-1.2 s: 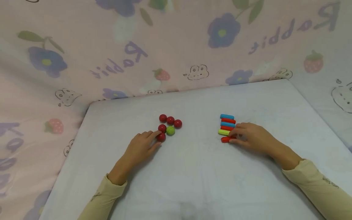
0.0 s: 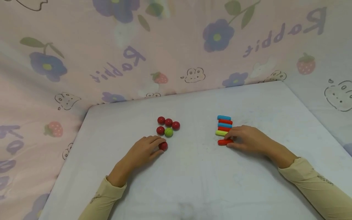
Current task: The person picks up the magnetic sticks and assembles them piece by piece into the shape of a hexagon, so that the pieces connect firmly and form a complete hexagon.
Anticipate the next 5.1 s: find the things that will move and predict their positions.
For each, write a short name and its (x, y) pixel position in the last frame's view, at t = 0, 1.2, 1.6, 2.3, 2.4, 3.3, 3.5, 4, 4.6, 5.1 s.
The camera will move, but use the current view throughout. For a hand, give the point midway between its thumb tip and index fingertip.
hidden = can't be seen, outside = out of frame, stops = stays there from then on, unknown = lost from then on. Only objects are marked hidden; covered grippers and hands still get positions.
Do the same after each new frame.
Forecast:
red magnetic ball: (163, 146) (163, 146) (165, 146) (170, 148) (170, 148) (171, 148) (171, 147) (172, 148) (174, 150) (174, 151)
red magnetic stick: (225, 142) (223, 138) (215, 140) (199, 142) (197, 142) (192, 146) (191, 146) (187, 147) stops
left hand: (165, 148) (166, 149) (168, 148) (171, 150) (172, 150) (173, 150) (173, 150) (174, 150) (177, 151) (177, 152)
right hand: (229, 145) (227, 141) (218, 143) (202, 144) (199, 145) (194, 148) (192, 149) (189, 150) stops

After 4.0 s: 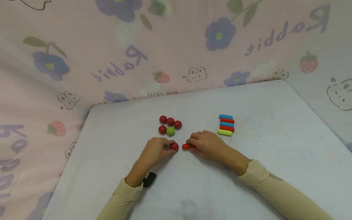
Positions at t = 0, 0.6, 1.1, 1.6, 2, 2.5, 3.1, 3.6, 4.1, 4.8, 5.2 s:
red magnetic ball: (178, 125) (178, 125) (178, 125) (178, 125) (178, 125) (178, 125) (177, 125) (177, 128) (177, 129) (177, 132) (187, 134)
right hand: (190, 149) (189, 151) (189, 151) (188, 152) (189, 151) (190, 132) (179, 126) (178, 131) (178, 132) (178, 134) (189, 136)

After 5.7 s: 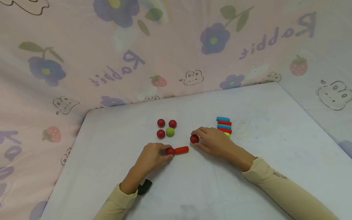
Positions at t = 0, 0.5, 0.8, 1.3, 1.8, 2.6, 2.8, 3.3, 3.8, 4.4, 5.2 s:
red magnetic ball: (195, 139) (194, 143) (194, 144) (195, 145) (193, 148) stops
right hand: (195, 141) (194, 146) (195, 147) (196, 148) (194, 150) (194, 151) (200, 148) (227, 138) stops

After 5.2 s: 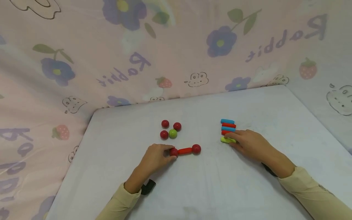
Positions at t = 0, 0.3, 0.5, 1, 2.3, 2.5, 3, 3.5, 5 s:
yellow-green magnetic stick: (228, 140) (228, 140) (228, 140) (228, 140) (228, 140) (227, 140) (220, 144) (208, 146) (208, 144)
right hand: (230, 143) (231, 143) (230, 142) (230, 143) (230, 144) (230, 144) (223, 148) (209, 149) (210, 148)

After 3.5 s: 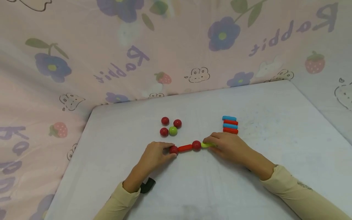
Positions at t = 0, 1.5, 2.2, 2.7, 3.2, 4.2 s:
red magnetic ball: (174, 150) (177, 156) (177, 156) (179, 165) (174, 172) (169, 167)
red magnetic stick: (185, 148) (188, 150) (188, 150) (186, 155) (183, 160) (178, 154)
red magnetic ball: (196, 145) (197, 144) (196, 142) (194, 146) (189, 151) (184, 147)
yellow-green magnetic stick: (208, 145) (209, 143) (208, 144) (206, 146) (202, 151) (197, 148)
left hand: (177, 153) (179, 159) (180, 159) (183, 161) (188, 156) (182, 152)
right hand: (209, 148) (211, 146) (211, 147) (209, 149) (206, 154) (199, 151)

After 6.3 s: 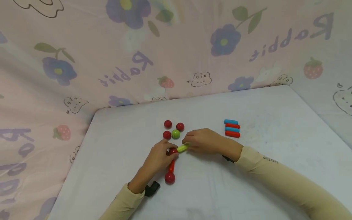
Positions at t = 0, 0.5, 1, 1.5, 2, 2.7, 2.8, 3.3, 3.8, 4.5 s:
red magnetic ball: (180, 127) (180, 127) (179, 126) (181, 125) (183, 127) (183, 128) (184, 128) (184, 127) (190, 132) (194, 136)
right hand: (187, 147) (188, 125) (183, 128) (184, 127) (183, 129) (184, 130) (184, 130) (184, 129) (191, 134) (195, 138)

